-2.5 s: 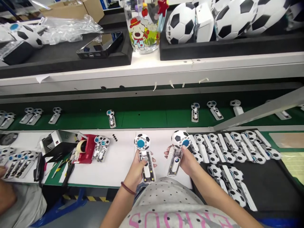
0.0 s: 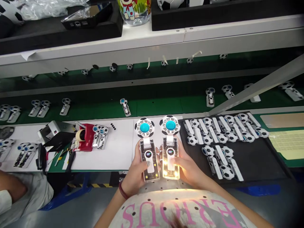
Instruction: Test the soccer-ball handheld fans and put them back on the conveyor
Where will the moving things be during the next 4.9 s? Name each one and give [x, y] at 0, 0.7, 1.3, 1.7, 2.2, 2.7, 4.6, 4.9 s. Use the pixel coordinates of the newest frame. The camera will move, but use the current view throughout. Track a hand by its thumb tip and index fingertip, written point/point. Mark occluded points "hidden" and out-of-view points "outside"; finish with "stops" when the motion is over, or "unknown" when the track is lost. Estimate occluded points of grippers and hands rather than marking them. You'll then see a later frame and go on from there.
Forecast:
soccer-ball handheld fan: [148, 148] [148, 149] [148, 148] [148, 147] [148, 147] [147, 148] [132, 103] [136, 107]
left hand: [152, 160]/[146, 140] [152, 161]/[147, 141] [150, 157]/[148, 141] [150, 158]/[151, 141] [151, 160]/[149, 140] [151, 161]/[149, 141] [135, 101]/[132, 100] [158, 106]/[160, 102]

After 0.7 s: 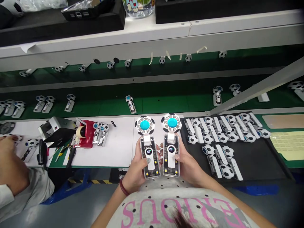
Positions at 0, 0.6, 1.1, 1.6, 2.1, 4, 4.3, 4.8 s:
soccer-ball handheld fan: [148, 146] [148, 146] [148, 145] [148, 145] [148, 146] [133, 100] [136, 104] [136, 104]
soccer-ball handheld fan: [171, 144] [171, 143] [171, 143] [170, 143] [170, 144] hidden hidden outside
soccer-ball handheld fan: [131, 104] [131, 104] [131, 104] [131, 104] [131, 104] [131, 104] [131, 104] [159, 80]
left hand: [152, 158]/[147, 138] [151, 155]/[149, 139] [151, 156]/[152, 139] [152, 157]/[149, 138] [152, 158]/[150, 139] [135, 98]/[133, 98] [159, 104]/[161, 100] unknown

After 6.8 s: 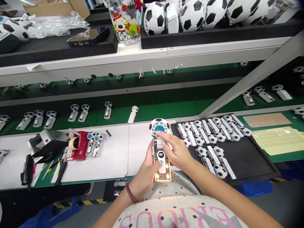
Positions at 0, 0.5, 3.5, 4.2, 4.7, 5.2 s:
soccer-ball handheld fan: [161, 150] [160, 151] [212, 89] stops
soccer-ball handheld fan: [74, 113] [74, 113] [74, 113] [105, 110] [129, 108] [121, 121]
soccer-ball handheld fan: [84, 113] [84, 113] [84, 113] [109, 97] [123, 89] hidden
left hand: [165, 158]/[157, 140] [162, 159]/[157, 141] [133, 114]/[128, 112] unknown
right hand: [164, 143]/[155, 134] [164, 143]/[153, 135] [173, 109]/[176, 107] unknown

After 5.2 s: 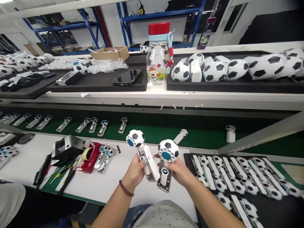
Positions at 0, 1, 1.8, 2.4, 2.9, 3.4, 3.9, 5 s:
soccer-ball handheld fan: [142, 154] [152, 181] [154, 187] [155, 185] [156, 183] [157, 179] [155, 169] [122, 150]
soccer-ball handheld fan: [166, 164] [176, 187] [177, 190] [177, 186] [176, 186] [176, 183] [185, 171] [207, 173]
left hand: [148, 159]/[147, 150] [153, 184]/[153, 175] [159, 196]/[154, 175] unknown
right hand: [164, 161]/[160, 152] [175, 184]/[172, 184] [176, 201]/[173, 172] [175, 197]/[175, 169] [177, 201]/[178, 169] [176, 195]/[178, 167] [184, 184]/[186, 159] [197, 160]/[194, 159]

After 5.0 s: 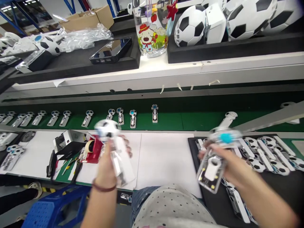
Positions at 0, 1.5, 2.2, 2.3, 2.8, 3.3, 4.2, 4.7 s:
soccer-ball handheld fan: [115, 151] [160, 112] stops
soccer-ball handheld fan: [216, 160] [198, 119] stops
soccer-ball handheld fan: [133, 118] [147, 120] [150, 154] [151, 155] [153, 163] [156, 169] stops
soccer-ball handheld fan: [155, 113] hidden [179, 156] [177, 161] [186, 169] [197, 175] [198, 178] [198, 180]
left hand: [111, 141]/[119, 142] [149, 119]/[149, 121] [141, 138]/[152, 148] [143, 144]/[152, 151] [156, 169]/[153, 158] [162, 182]/[156, 159] stops

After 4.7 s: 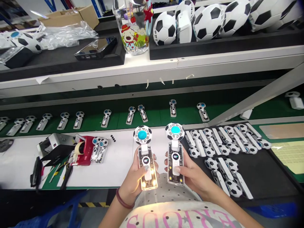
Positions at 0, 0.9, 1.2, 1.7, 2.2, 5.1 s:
left hand: [150, 166]/[145, 148] [150, 164]/[146, 149] [149, 164]/[144, 149] [148, 167]/[144, 148] [149, 170]/[145, 149] [170, 115]/[170, 116]

